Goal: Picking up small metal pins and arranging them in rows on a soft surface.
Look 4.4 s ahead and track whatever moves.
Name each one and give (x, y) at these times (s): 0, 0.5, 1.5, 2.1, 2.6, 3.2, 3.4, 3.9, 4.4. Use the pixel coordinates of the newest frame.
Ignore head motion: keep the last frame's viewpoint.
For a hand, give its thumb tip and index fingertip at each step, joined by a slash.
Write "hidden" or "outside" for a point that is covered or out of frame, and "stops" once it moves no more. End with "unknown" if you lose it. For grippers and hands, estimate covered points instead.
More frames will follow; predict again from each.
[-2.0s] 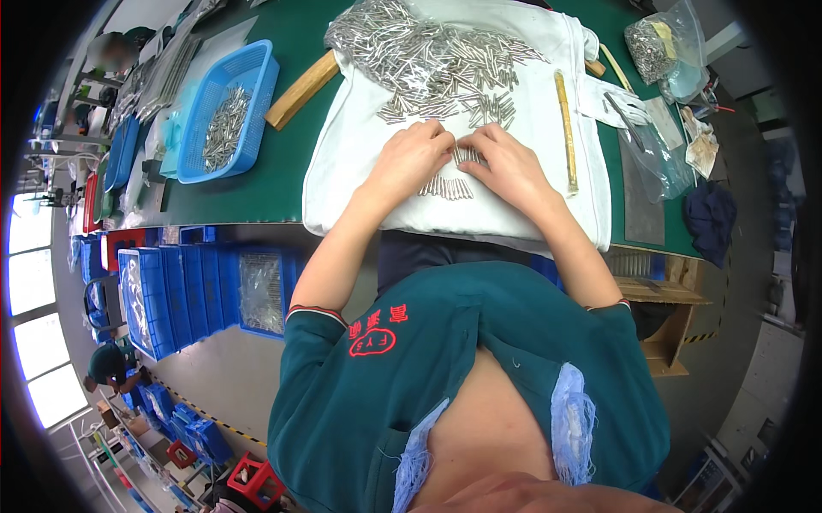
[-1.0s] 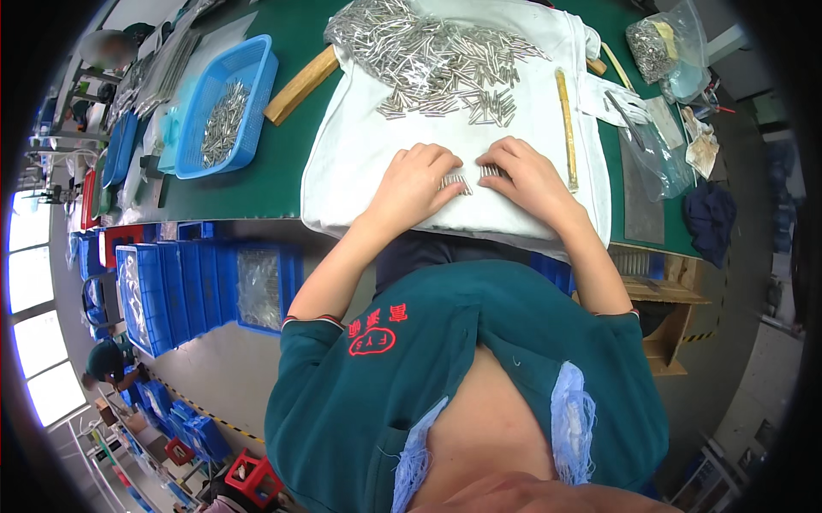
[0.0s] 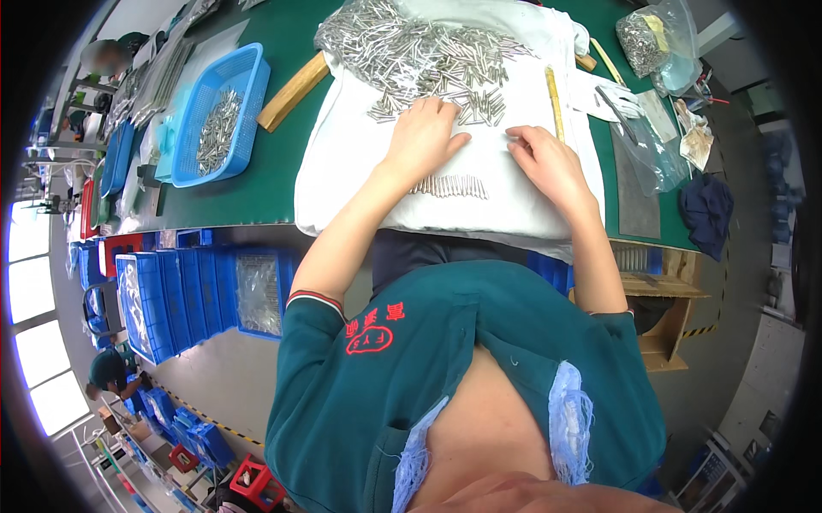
row of metal pins: (450, 187) (450, 187) (450, 187) (450, 187) (450, 187) (450, 187) (450, 187) (489, 187) (462, 188)
left hand: (469, 142)/(464, 122) (463, 145)/(468, 135) (443, 134)/(430, 132) (451, 152)/(442, 135) (447, 149)/(439, 133) (447, 140)/(444, 125) (444, 138)/(443, 123) (491, 206)/(487, 175) (488, 184)/(484, 155)
right hand: (513, 147)/(511, 135) (496, 153)/(498, 143) (469, 147)/(469, 140) (473, 142)/(463, 132) (462, 143)/(457, 128) (455, 150)/(457, 133) (469, 157)/(469, 140) (507, 197)/(502, 173) (510, 185)/(508, 159)

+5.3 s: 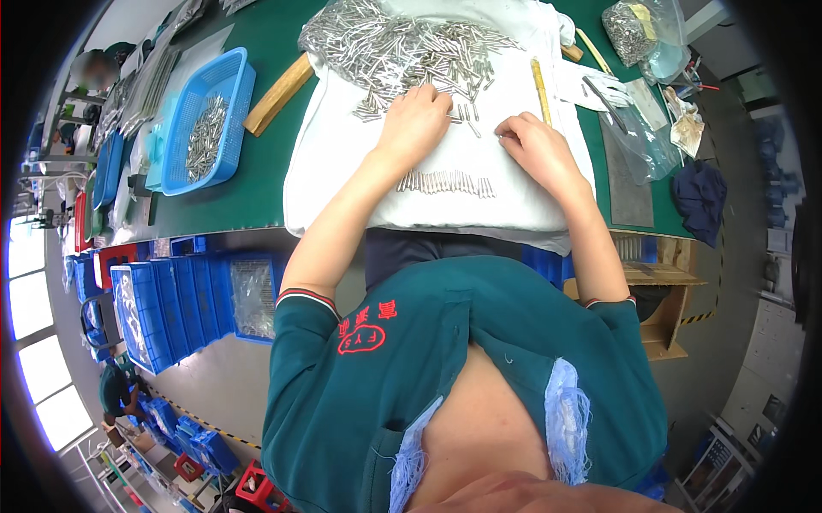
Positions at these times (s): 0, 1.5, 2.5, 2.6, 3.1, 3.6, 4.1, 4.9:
yellow magnetic strip: (543, 100) (543, 100) (543, 100) (543, 100) (543, 100) (540, 113) (551, 115) (443, 180)
row of metal pins: (446, 183) (446, 183) (468, 183) (483, 186) (472, 186) (456, 183) stops
left hand: (445, 117)/(443, 107) (460, 150)/(457, 131) (451, 180)/(449, 162) (474, 201)/(474, 175) (450, 178)/(450, 155) (398, 198)/(394, 180) (418, 196)/(415, 171) (395, 185)/(396, 169)
right hand: (506, 141)/(503, 135) (481, 145)/(475, 125) (510, 191)/(507, 169) (504, 200)/(500, 176) (500, 203)/(498, 175) (545, 166)/(558, 142) (570, 153)/(567, 143) (525, 188)/(518, 174)

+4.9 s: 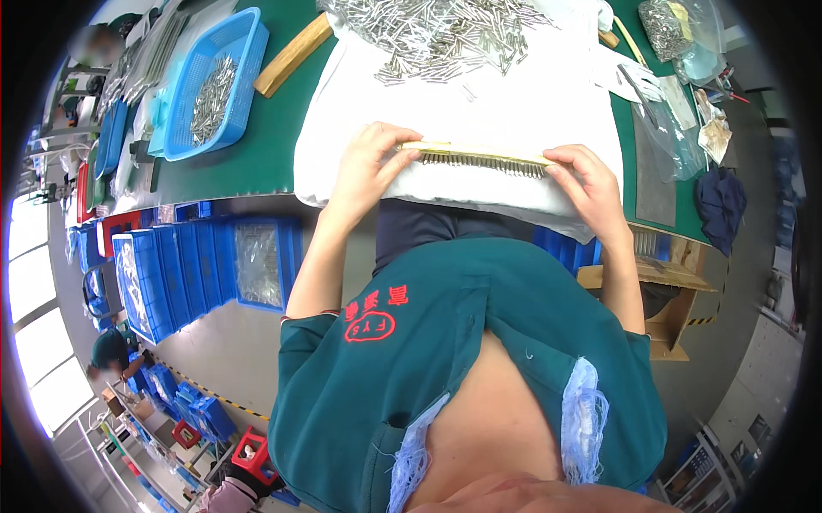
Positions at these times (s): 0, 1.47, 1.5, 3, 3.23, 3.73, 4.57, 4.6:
yellow magnetic strip: (478, 154) (511, 120) (510, 120) (499, 64) (493, 50) (423, 91) (418, 101) (420, 101)
row of metal pins: (480, 163) (516, 127) (516, 127) (510, 67) (504, 54) (433, 94) (421, 108) (423, 108)
left hand: (415, 153)/(417, 138) (424, 131)/(431, 114) (422, 134)/(432, 116) (443, 108)/(437, 113) (430, 104)/(422, 116) (407, 122)/(415, 101) (473, 133)/(486, 112) (476, 134)/(489, 113)
right hand: (551, 170)/(545, 154) (599, 132)/(573, 126) (600, 132)/(574, 126) (543, 64)/(522, 64) (518, 54)/(499, 48) (533, 85)/(502, 80) (521, 97)/(488, 93) (520, 97)/(487, 93)

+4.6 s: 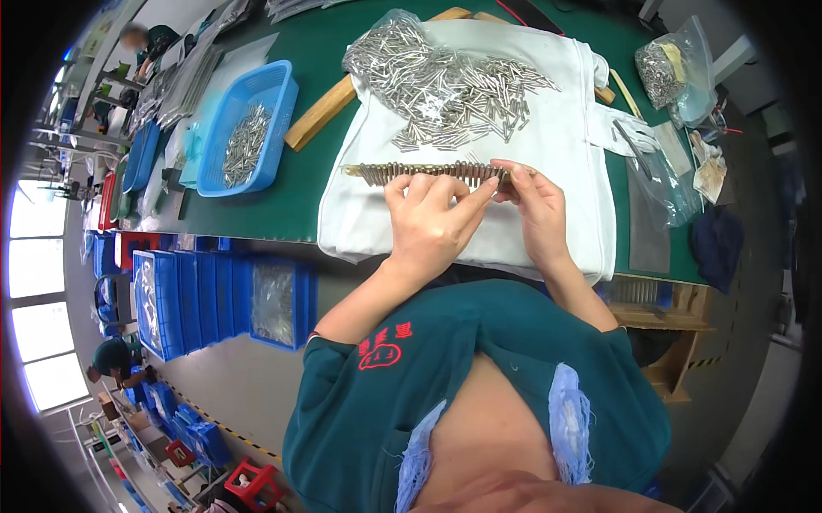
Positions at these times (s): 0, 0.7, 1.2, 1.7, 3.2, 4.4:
yellow magnetic strip: (432, 169) (455, 154) (451, 204) (471, 214) (513, 182) (472, 197)
row of metal pins: (434, 174) (462, 157) (449, 205) (470, 215) (519, 184) (478, 197)
left hand: (479, 200)/(490, 182) (441, 158)/(451, 141) (456, 198)/(468, 195) (467, 202)/(466, 179) (441, 218)/(447, 185) (504, 237)/(531, 201)
right hand: (519, 166)/(491, 162) (540, 173)/(513, 165) (531, 162)/(495, 164) (533, 177)/(501, 191) (611, 175)/(571, 174) (569, 180)/(533, 179)

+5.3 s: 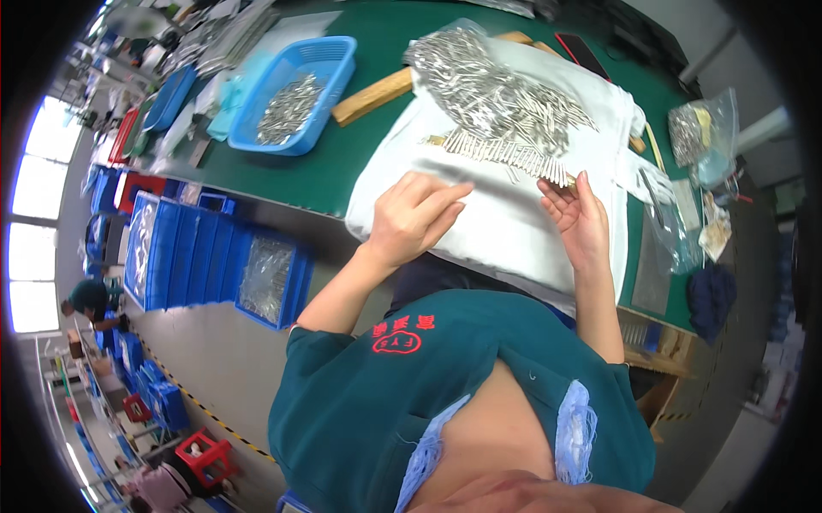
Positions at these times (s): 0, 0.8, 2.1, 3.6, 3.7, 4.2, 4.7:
yellow magnetic strip: (501, 154) (283, 83) (485, 164) (603, 169) (603, 170) (610, 184) (610, 184)
row of metal pins: (506, 155) (272, 89) (289, 106) stops
pile of loose metal pins: (524, 113) (524, 113) (524, 113) (524, 113) (527, 128) (519, 144) (533, 154)
single metal pin: hidden hidden hidden (580, 111) (586, 138) stops
left hand: (457, 205)/(466, 187) (351, 57)/(348, 57) (437, 66)/(451, 73) (576, 147)/(582, 136) (565, 159)/(573, 152) (538, 115)/(534, 105) (515, 162)/(514, 146)
right hand: (584, 170)/(552, 169) (358, 49)/(337, 64) (501, 189)/(486, 187) (593, 201)/(598, 184) (594, 203)/(599, 185) (582, 193)/(581, 177) (570, 192)/(571, 174)

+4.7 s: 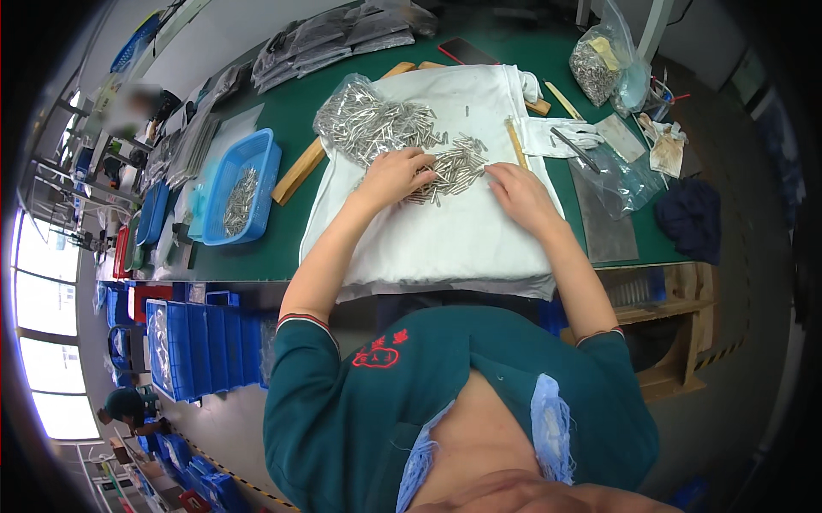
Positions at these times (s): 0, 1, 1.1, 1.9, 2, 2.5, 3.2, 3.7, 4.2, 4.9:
pile of loose metal pins: (439, 167) (425, 169) (416, 167) (436, 166) (430, 170) (416, 179) stops
left hand: (433, 180)/(431, 166) (426, 185)/(428, 171) (386, 173)/(376, 151) (385, 249)/(364, 213) (378, 264)/(363, 231) (446, 268)/(428, 226) (329, 283)/(311, 261) (442, 226)/(429, 201) (411, 239)/(410, 219) (413, 249)/(416, 239)
right hand: (493, 184)/(488, 168) (485, 182)/(481, 172) (473, 189)/(472, 165) (462, 132)/(474, 120) (456, 142)/(463, 131) (471, 236)/(489, 181) (513, 268)/(503, 224) (460, 225)/(460, 210) (452, 239)/(446, 222) (444, 239)/(442, 231)

